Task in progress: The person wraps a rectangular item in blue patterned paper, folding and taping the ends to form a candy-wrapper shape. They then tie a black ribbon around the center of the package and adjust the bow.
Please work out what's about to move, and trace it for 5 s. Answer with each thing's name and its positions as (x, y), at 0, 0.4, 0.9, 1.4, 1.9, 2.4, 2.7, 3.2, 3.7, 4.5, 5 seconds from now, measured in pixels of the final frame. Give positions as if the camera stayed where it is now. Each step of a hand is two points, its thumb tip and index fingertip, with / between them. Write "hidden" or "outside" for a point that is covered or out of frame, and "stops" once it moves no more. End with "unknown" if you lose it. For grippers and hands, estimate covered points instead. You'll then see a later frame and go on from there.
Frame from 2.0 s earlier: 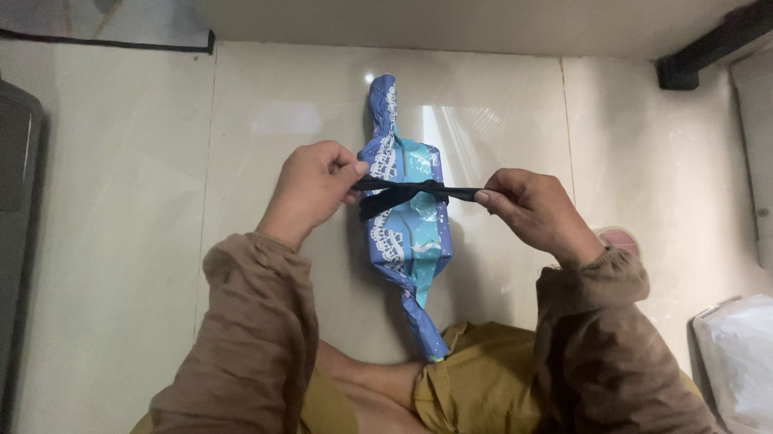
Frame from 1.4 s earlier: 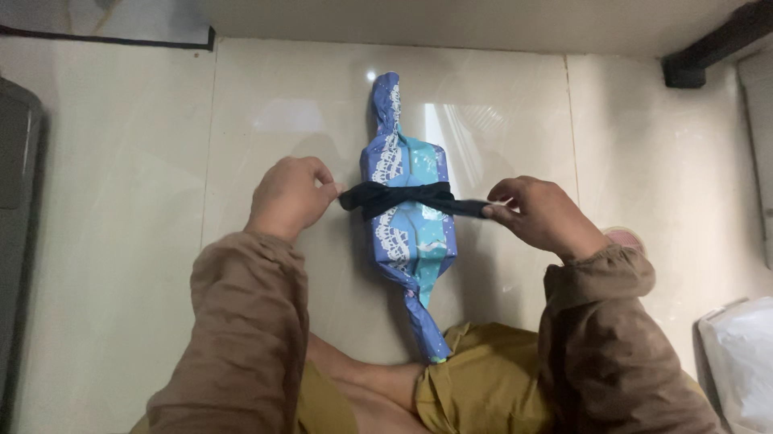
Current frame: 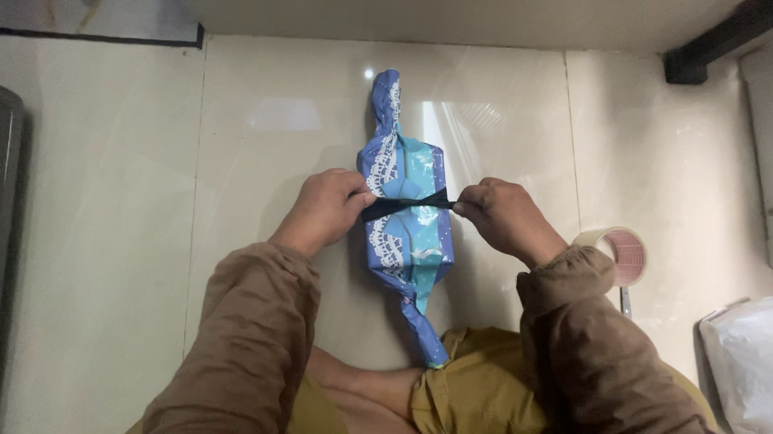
left hand: (371, 198)/(361, 195) (378, 207)/(369, 197) (395, 184)/(403, 191) (395, 191)/(403, 188) (397, 191)/(396, 187) (406, 191)/(402, 185) (411, 196)/(413, 189) (421, 210)/(421, 194) (414, 199)/(417, 193) (408, 188)/(410, 187) (410, 198)/(413, 198)
right hand: (457, 209)/(460, 207) (460, 211)/(463, 209) (460, 218)/(467, 216) (459, 220)/(468, 198) (452, 214)/(451, 208) (434, 225)/(430, 214) (421, 210)/(420, 197) (428, 198)/(425, 186) (425, 200)/(424, 191) stops

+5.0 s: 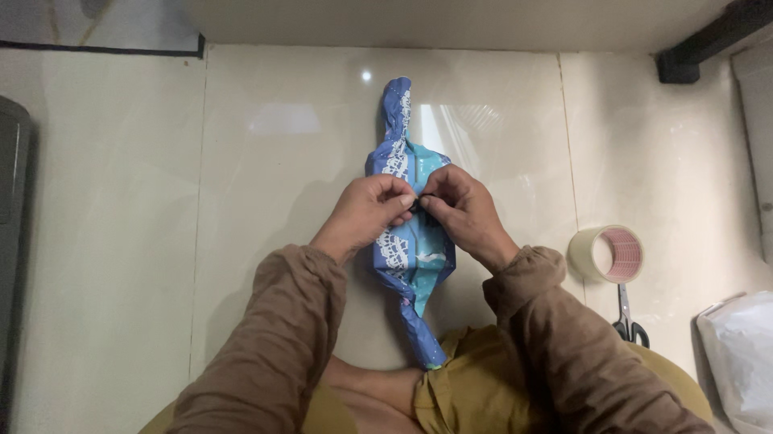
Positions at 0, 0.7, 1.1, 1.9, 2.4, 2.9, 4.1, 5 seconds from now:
left hand: (410, 198)/(413, 198) (407, 201)/(410, 185) (405, 190)/(409, 186) (414, 202)/(417, 192) (404, 185)/(408, 184) (401, 184)/(407, 183) (403, 204)/(399, 193) (410, 207)/(401, 197)

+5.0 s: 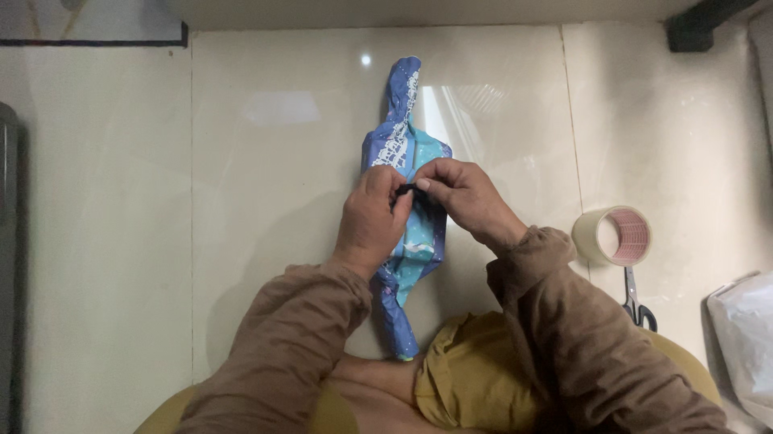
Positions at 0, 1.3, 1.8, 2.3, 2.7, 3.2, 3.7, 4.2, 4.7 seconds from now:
left hand: (409, 194)/(398, 183) (406, 215)/(396, 209) (373, 187)/(377, 168) (383, 171)/(374, 158) (399, 196)/(398, 187) (402, 204)/(395, 186) (416, 205)/(402, 185) (415, 207)/(406, 197) (399, 196)/(383, 184)
right hand: (421, 184)/(415, 188) (438, 166)/(438, 164) (437, 186)/(432, 176) (435, 184)/(426, 155) (432, 190)/(436, 187) (432, 178)/(434, 166) (431, 189)/(432, 163) (436, 182)/(437, 161) (433, 184)/(438, 159)

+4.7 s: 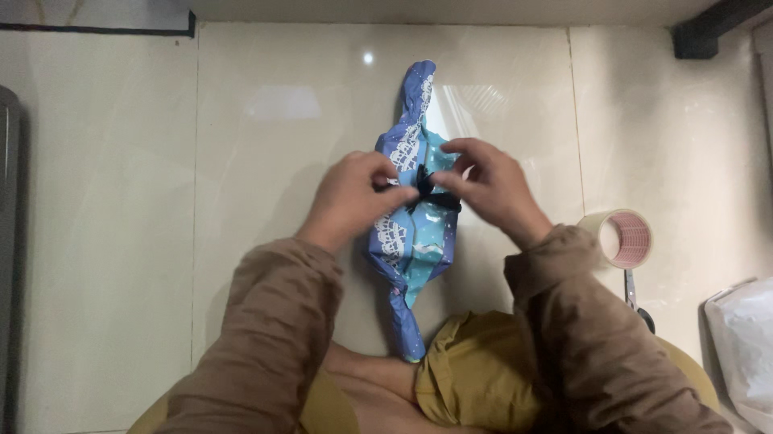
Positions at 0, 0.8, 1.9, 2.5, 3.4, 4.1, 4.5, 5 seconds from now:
blue candy-shaped wrapped package: (415, 203) (416, 201) (414, 201) (416, 201) (418, 201) (422, 192) stops
black ribbon: (425, 190) (421, 186) (424, 187) (426, 183) (418, 192) (418, 181) (432, 183) (430, 175)
left hand: (404, 192)/(389, 180) (410, 200)/(404, 189) (418, 200)/(409, 178) (422, 201)/(414, 188) (401, 194)/(386, 188) (409, 209)/(350, 156) (419, 189)/(409, 180) (411, 173)/(377, 141)
right hand: (439, 181)/(444, 157) (435, 183)/(442, 176) (448, 191)/(450, 176) (440, 192)/(446, 181) (427, 180)/(437, 176) (434, 178)/(483, 133) (460, 158)/(470, 154) (448, 162)/(483, 135)

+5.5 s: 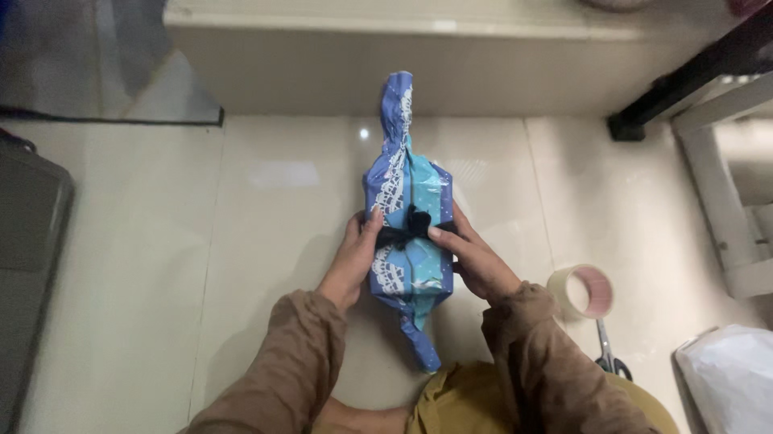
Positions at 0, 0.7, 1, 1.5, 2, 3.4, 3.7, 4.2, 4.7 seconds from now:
blue candy-shaped wrapped package: (409, 233) (427, 226) (435, 269) (437, 246) (441, 229) (407, 231) (399, 233) (409, 235) (436, 244)
black ribbon: (413, 230) (434, 230) (447, 275) (447, 245) (452, 227) (409, 225) (401, 227) (408, 230) (407, 250)
left hand: (373, 211)/(376, 209) (400, 317)/(354, 200) (410, 371)/(363, 231) (404, 335)/(363, 201) (399, 340)/(355, 186) (332, 295)/(298, 237) (330, 302)/(296, 244) (341, 306)/(312, 239) (306, 273)/(344, 227)
right hand: (432, 229)/(438, 194) (483, 296)/(460, 224) (491, 349)/(468, 252) (494, 324)/(471, 230) (506, 318)/(481, 214) (538, 311)/(507, 244) (516, 298)/(492, 242) (526, 306)/(490, 243) (527, 335)/(541, 223)

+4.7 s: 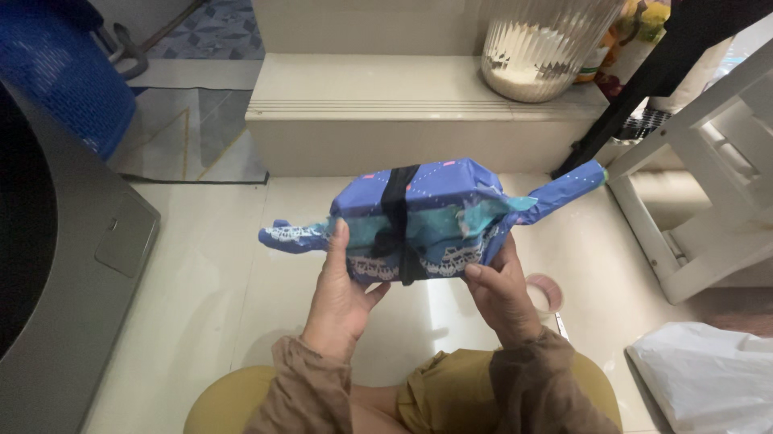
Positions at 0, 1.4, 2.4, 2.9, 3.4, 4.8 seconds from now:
blue candy-shaped wrapped package: (414, 222) (407, 212) (408, 217) (400, 206) (402, 206) (409, 202)
black ribbon: (396, 227) (406, 223) (395, 217) (400, 206) stops
left hand: (336, 228)/(356, 226) (348, 235)/(332, 214) (329, 221)/(350, 219) (336, 229)/(334, 220) (340, 240)/(331, 220) (341, 250)/(345, 210)
right hand: (472, 269)/(481, 213) (494, 242)/(462, 230) (466, 283)/(463, 224) (491, 248)/(459, 227) (487, 243)/(454, 234) (477, 265)/(479, 211)

